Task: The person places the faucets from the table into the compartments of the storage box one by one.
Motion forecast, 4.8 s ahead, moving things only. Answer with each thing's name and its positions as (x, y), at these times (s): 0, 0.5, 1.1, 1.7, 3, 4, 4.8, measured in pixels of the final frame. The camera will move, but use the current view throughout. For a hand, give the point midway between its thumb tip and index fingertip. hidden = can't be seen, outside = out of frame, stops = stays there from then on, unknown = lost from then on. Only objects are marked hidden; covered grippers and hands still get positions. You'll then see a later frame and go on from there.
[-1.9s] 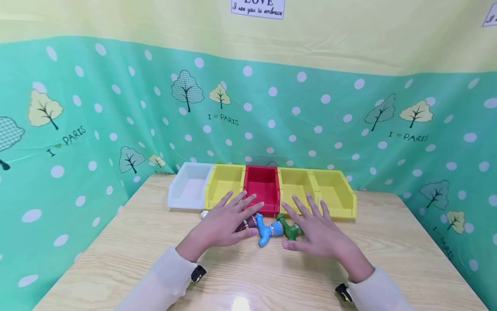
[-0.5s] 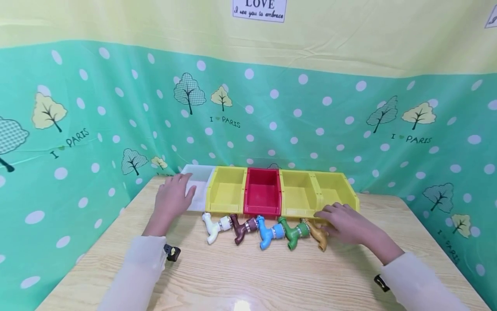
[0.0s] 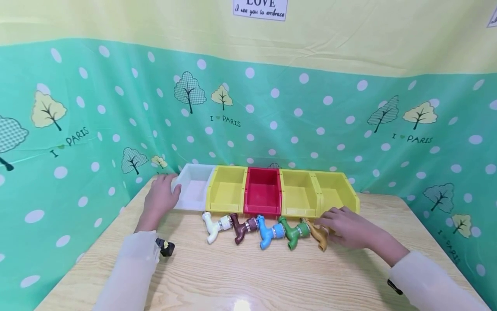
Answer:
orange faucet: (319, 233) (319, 233) (320, 235) (321, 236) (336, 199) (328, 192) (327, 197)
right hand: (320, 233) (318, 242) (319, 251) (324, 255) (336, 218) (327, 208) (325, 208)

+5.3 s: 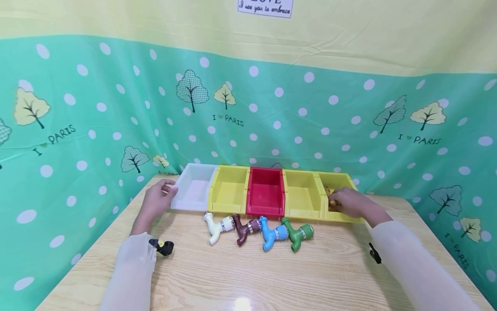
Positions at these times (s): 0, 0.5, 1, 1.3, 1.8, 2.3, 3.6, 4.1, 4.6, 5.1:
green faucet: (297, 234) (297, 234) (297, 234) (297, 234) (297, 234) (295, 237) (299, 236) (302, 219) (301, 199) (296, 190)
right hand: (331, 210) (332, 211) (323, 220) (312, 227) (298, 237) (293, 243) (301, 249) (303, 234) (301, 214) (296, 203)

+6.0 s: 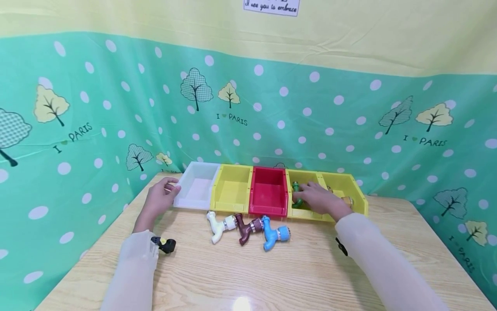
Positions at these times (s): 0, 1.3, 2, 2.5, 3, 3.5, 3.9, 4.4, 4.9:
right hand: (297, 205) (298, 204) (299, 210) (289, 224) (275, 237) (267, 248) stops

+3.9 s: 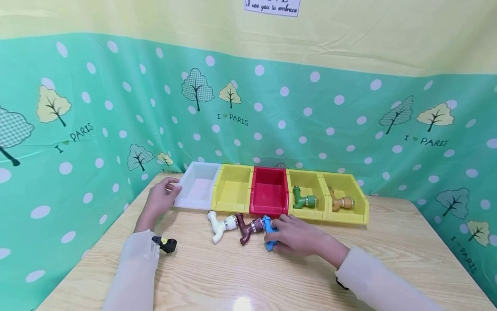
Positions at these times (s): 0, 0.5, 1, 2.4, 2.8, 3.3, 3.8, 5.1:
blue faucet: (270, 234) (270, 234) (273, 234) (263, 196) (263, 189) (264, 187) (263, 190) (263, 194)
right hand: (267, 249) (267, 249) (270, 251) (260, 210) (257, 204) stops

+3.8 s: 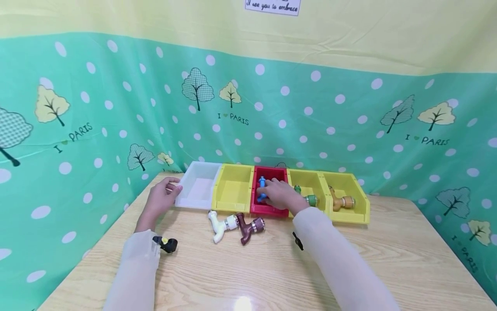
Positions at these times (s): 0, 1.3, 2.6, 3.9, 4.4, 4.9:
right hand: (258, 202) (259, 203) (272, 197) (342, 186) (363, 189) (370, 199)

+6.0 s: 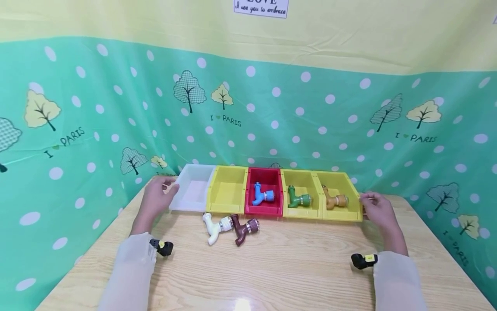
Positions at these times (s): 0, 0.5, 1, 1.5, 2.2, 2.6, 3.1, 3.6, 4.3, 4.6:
white faucet: (215, 228) (215, 228) (215, 228) (215, 228) (220, 227) (221, 227) (224, 217) (229, 194) (232, 187) (233, 187)
left hand: (172, 183) (195, 192) (210, 207) (217, 225) (215, 240) (215, 241) (219, 230) (224, 208) (226, 198) (226, 199)

